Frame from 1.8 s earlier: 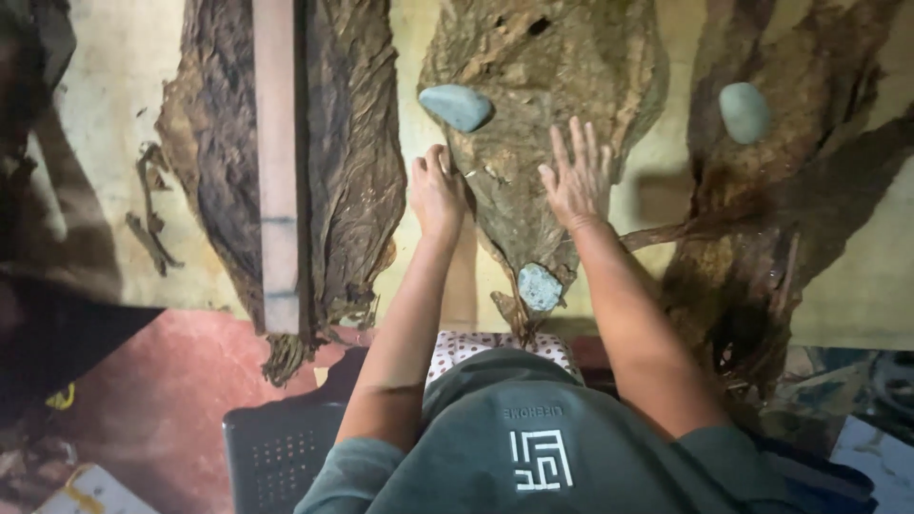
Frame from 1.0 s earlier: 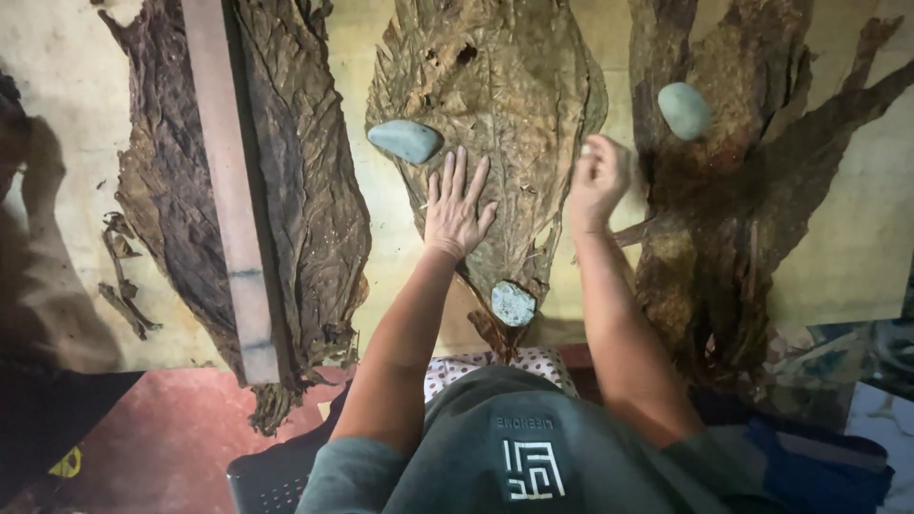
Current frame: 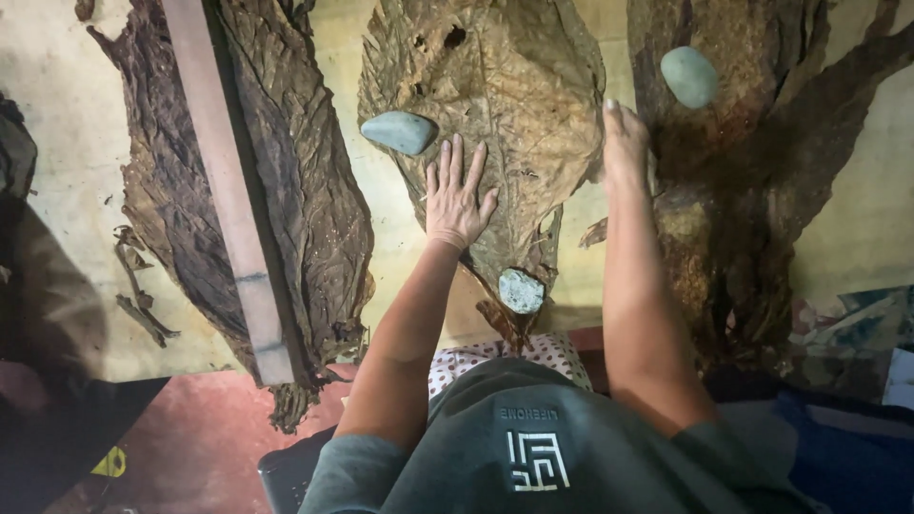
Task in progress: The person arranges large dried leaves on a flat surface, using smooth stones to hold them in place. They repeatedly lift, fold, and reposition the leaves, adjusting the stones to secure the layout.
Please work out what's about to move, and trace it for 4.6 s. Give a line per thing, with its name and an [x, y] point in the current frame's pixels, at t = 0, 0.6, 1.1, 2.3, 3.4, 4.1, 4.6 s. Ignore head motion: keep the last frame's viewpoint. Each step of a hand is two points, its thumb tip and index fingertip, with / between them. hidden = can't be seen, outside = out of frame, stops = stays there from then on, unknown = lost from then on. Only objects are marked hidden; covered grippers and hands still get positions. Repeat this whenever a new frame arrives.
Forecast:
pale green oval stone: [688, 76] [688, 76] [688, 76] [688, 76] [688, 76] [688, 75] [614, 88]
left hand: [497, 192]/[482, 146] [498, 191]/[484, 146] [558, 118]/[539, 63] [566, 114]/[540, 49] [570, 114]/[544, 50] [603, 157]/[608, 108] [605, 160]/[609, 113]
right hand: [611, 101]/[604, 107] [602, 22]/[600, 39] [607, 67]/[611, 65] [584, 104]/[589, 104] [610, 133]/[611, 126] [678, 95]/[715, 50] [612, 107]/[621, 63]

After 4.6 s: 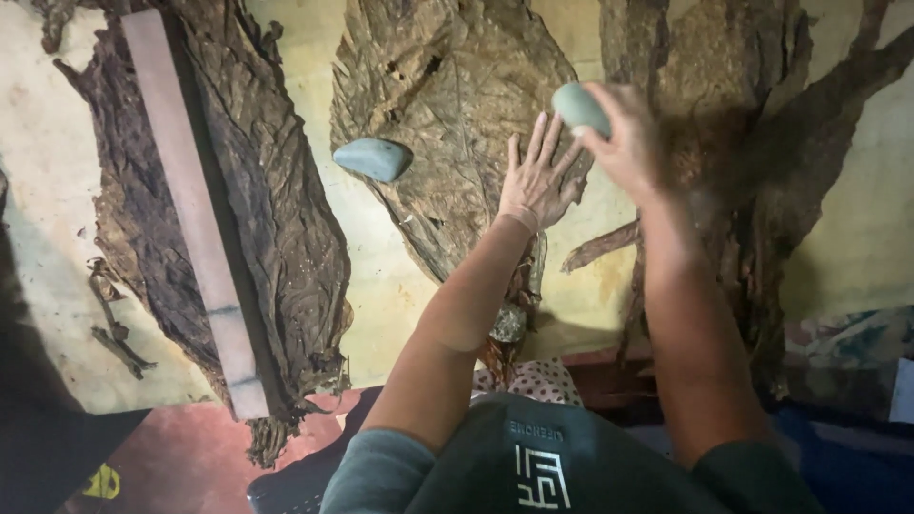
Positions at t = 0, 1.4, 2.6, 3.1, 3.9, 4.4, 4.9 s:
broad tan dried leaf: [457, 136] [457, 136] [476, 128] [464, 136] [476, 136] stops
left hand: [580, 179]/[582, 131] [508, 124]/[484, 63] outside outside [447, 62]/[394, 12] stops

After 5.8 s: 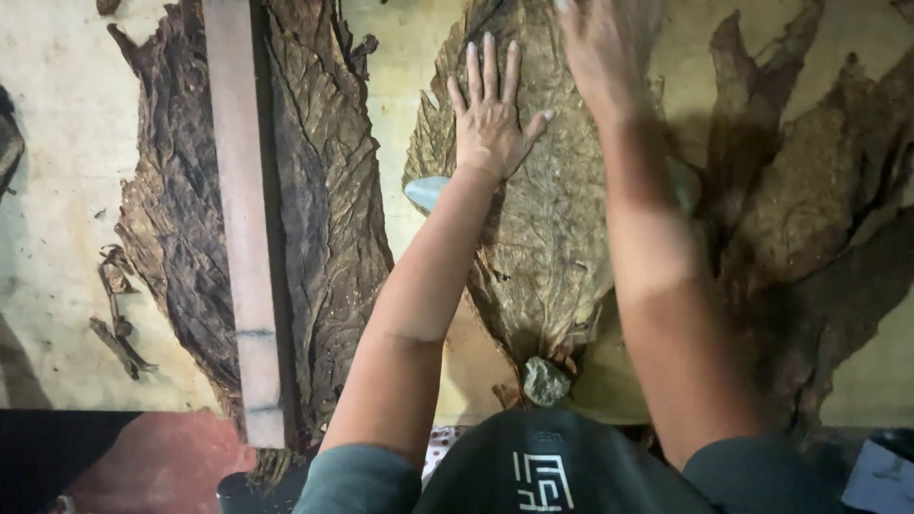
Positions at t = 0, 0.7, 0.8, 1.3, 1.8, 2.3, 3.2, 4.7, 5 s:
left hand: [553, 105]/[511, 42] [547, 296]/[538, 249] [548, 298]/[539, 252] [519, 366]/[530, 331] [501, 381]/[515, 342] [517, 393]/[522, 351] [525, 386]/[513, 340] [507, 393]/[529, 358] [504, 397]/[523, 356]

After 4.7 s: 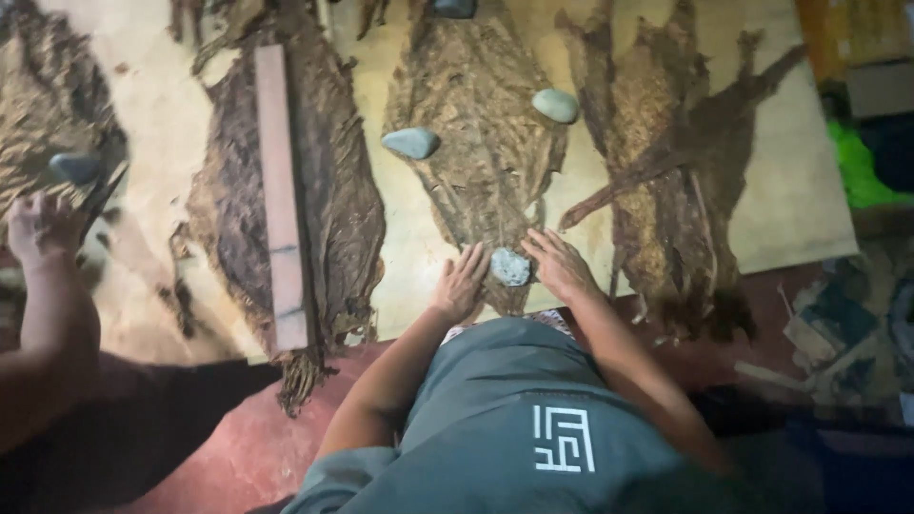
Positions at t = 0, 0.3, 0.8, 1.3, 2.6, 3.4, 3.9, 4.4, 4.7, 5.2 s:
long brown dried leaf: [685, 136] [685, 136] [685, 136] [699, 132] [447, 163] [501, 186] [453, 165] [470, 187] [470, 185] [543, 209]
left hand: [484, 293]/[492, 254] [482, 295]/[488, 255] [488, 297]/[491, 254] [487, 298]/[491, 258] [515, 221]/[506, 223] [514, 233]/[508, 222] [488, 186]/[493, 201] [513, 207]/[518, 206] [519, 213]/[522, 211] [523, 239]/[521, 242]
right hand: [543, 262]/[521, 243] [557, 242]/[551, 229] [594, 199]/[594, 203] [612, 191]/[610, 191] [519, 221]/[521, 216] [556, 202]/[551, 195] [514, 228]/[511, 221] [522, 204]/[530, 190] [537, 192]/[540, 188] [607, 166]/[605, 165]

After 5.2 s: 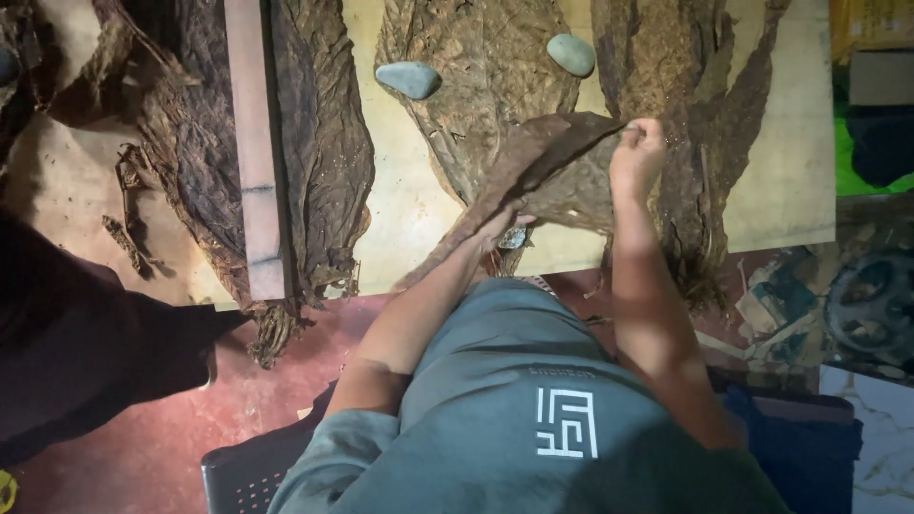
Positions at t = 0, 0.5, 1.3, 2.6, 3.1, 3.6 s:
long brown dried leaf: [550, 168] [512, 152] [504, 158] [531, 118] [533, 97] [567, 43]
left hand: [525, 199]/[520, 201] [489, 139]/[437, 136] [494, 157]/[487, 163] [513, 111]/[509, 120] [454, 102]/[464, 116] outside
right hand: [629, 130]/[627, 128] [574, 159]/[573, 160] [572, 177]/[567, 181] [553, 106]/[551, 97] [606, 46]/[598, 42] [619, 0]/[587, 9]

